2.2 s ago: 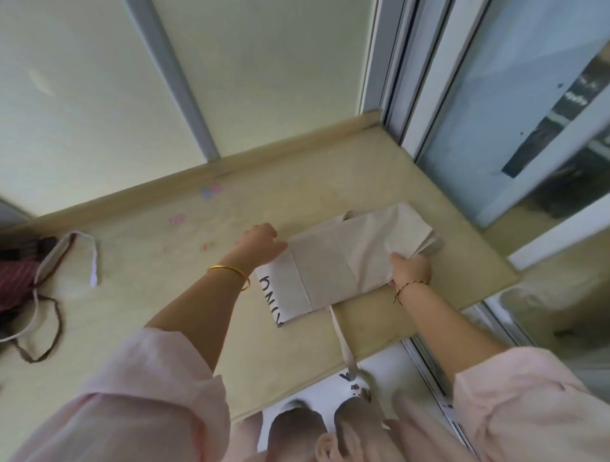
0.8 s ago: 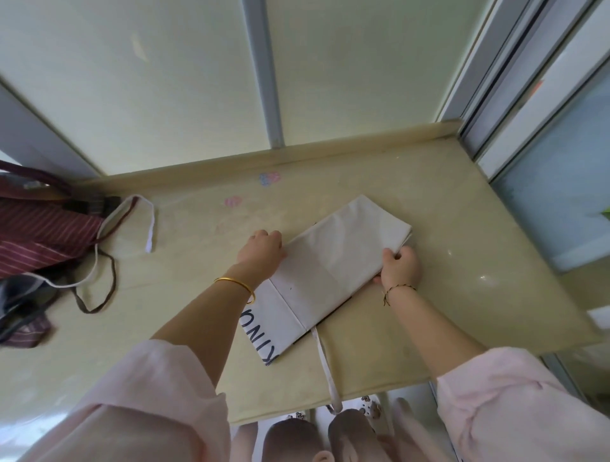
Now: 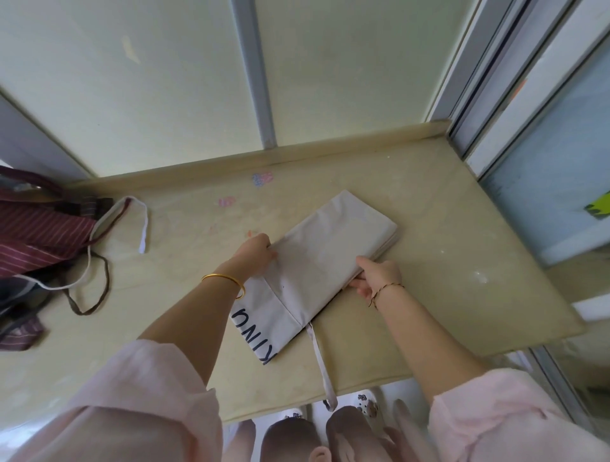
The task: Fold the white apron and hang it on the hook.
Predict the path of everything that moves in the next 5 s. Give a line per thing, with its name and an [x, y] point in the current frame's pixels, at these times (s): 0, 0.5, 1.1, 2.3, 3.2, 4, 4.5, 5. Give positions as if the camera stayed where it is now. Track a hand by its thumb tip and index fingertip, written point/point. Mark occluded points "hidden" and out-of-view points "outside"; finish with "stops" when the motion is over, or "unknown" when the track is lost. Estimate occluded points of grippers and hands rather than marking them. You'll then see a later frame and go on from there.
white apron with cutlery print: [313, 267] [288, 267] [286, 270] [273, 260] [268, 264] [273, 260] [273, 263] [276, 268]
left hand: [271, 248]/[267, 253] [248, 267]/[242, 277] [236, 278]/[250, 274] [233, 262]/[235, 275] [227, 262]/[228, 272] [233, 267]/[237, 268] [257, 228]/[257, 212] [263, 235]/[259, 215]
right hand: [357, 264]/[360, 268] [322, 243]/[336, 238] [322, 264]/[329, 271] [324, 301]/[313, 300] [316, 283]/[316, 291] [364, 235]/[366, 234] [290, 229]/[294, 221] [296, 231]/[298, 214]

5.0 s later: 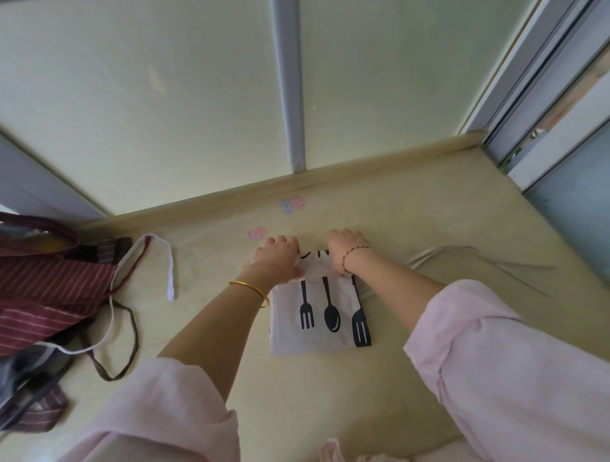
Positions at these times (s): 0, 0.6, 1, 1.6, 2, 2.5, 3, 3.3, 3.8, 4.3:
white apron with cutlery print: [318, 305] [319, 228] [313, 261] [317, 302] [313, 301] [321, 292] [319, 290] [316, 300] [312, 296] [326, 295]
left hand: [301, 269]/[293, 246] [293, 200]/[289, 198] [301, 289]/[304, 285] [283, 304]/[283, 302] [275, 294]/[279, 296] [322, 330]/[311, 296] [308, 320]/[303, 294] [295, 309]/[290, 302] [289, 286]/[277, 283] [316, 323]/[309, 294]
right hand: [338, 263]/[336, 242] [353, 195]/[341, 196] [352, 284]/[346, 280] [335, 275]/[339, 265] [332, 268]/[333, 260] [343, 286]/[342, 268] [343, 293]/[336, 285] [341, 285]/[342, 291] [333, 277]/[338, 270] [334, 287]/[346, 287]

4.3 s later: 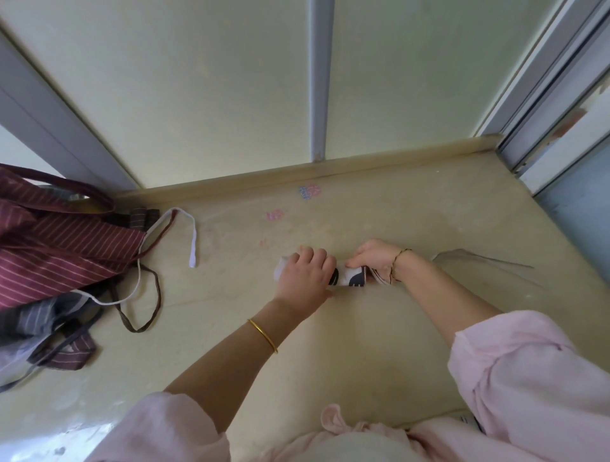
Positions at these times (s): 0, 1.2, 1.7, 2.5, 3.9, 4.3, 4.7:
white apron with cutlery print: [335, 273] [357, 261] [367, 258] [333, 239] [357, 259] [364, 241] [361, 285]
left hand: [324, 299]/[320, 271] [359, 242]/[359, 239] [376, 241]/[368, 234] [332, 224]/[328, 219] [351, 231]/[346, 237] [337, 249]/[339, 248] [347, 272]/[348, 288]
right hand: [344, 267]/[355, 267] [365, 228]/[363, 229] [357, 256]/[350, 255] [367, 215]/[368, 227] [356, 255]/[373, 240] [373, 251]/[399, 231] [355, 281]/[375, 275]

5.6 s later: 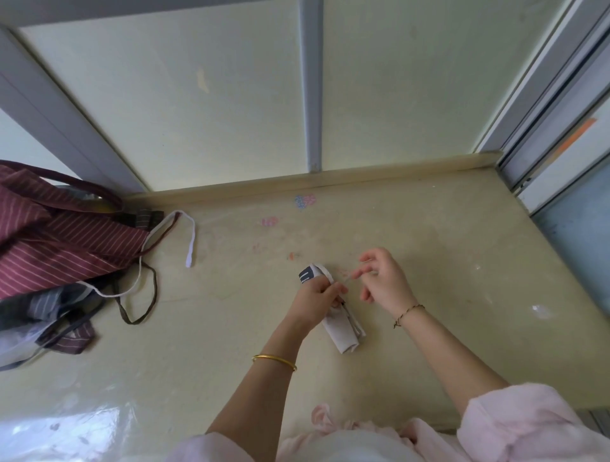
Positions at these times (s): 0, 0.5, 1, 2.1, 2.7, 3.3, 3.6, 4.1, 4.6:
white apron with cutlery print: [335, 312] [332, 310] [330, 303] [331, 295] [342, 302] [336, 305] [336, 303] [337, 303] [343, 304]
left hand: [338, 284]/[346, 292] [329, 280]/[326, 286] [317, 292]/[326, 282] [313, 279]/[311, 294] [345, 295]/[354, 291] [340, 274]/[345, 284] [335, 275]/[335, 285] [330, 286]/[333, 273] [343, 283]/[343, 282]
right hand: [369, 276]/[362, 260] [332, 290]/[332, 287] [337, 291]/[340, 296] [350, 287]/[352, 287] [353, 282]/[367, 297] [354, 289]/[348, 278] [341, 294]/[346, 287] [341, 287]/[340, 287] [346, 287]/[346, 286]

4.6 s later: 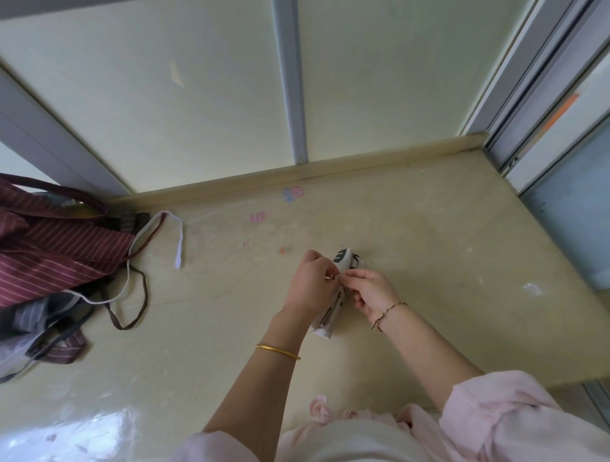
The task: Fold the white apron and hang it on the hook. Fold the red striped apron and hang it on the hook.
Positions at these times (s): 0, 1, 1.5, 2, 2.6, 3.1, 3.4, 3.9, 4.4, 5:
white apron with cutlery print: [335, 295] [322, 262] [307, 186] [276, 93] outside hidden hidden outside outside hidden
left hand: [335, 275]/[335, 274] [310, 246]/[307, 248] [288, 165]/[287, 171] [265, 57]/[278, 59] outside outside outside outside outside outside
right hand: [338, 279]/[338, 277] [340, 253]/[331, 256] [312, 182]/[310, 170] [295, 59]/[287, 86] outside unknown

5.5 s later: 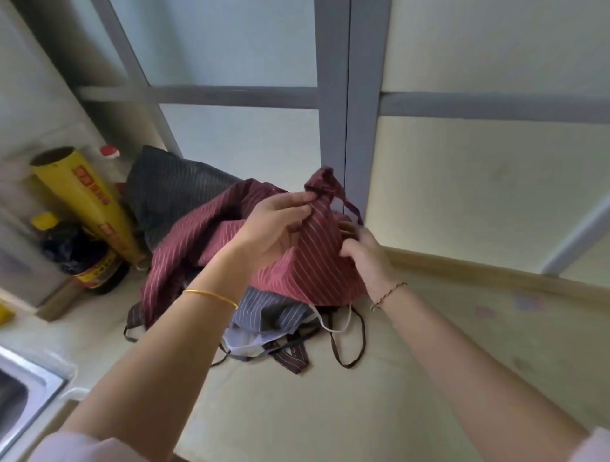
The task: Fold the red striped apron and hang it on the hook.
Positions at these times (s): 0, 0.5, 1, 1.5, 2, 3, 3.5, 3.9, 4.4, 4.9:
red striped apron: [276, 243] [308, 286] [316, 302] [311, 308] [354, 362] outside outside hidden [587, 404] [593, 450]
left hand: [310, 212]/[320, 202] [304, 284]/[295, 260] [290, 266]/[287, 247] [259, 282]/[254, 274] [270, 355]/[281, 332] outside outside outside/[357, 431] [571, 428]/[562, 368] [515, 442]/[507, 370]
right hand: [334, 246]/[327, 228] [424, 314]/[423, 329] [343, 324]/[358, 333] [381, 314]/[370, 303] [437, 368]/[434, 361] outside outside outside outside outside

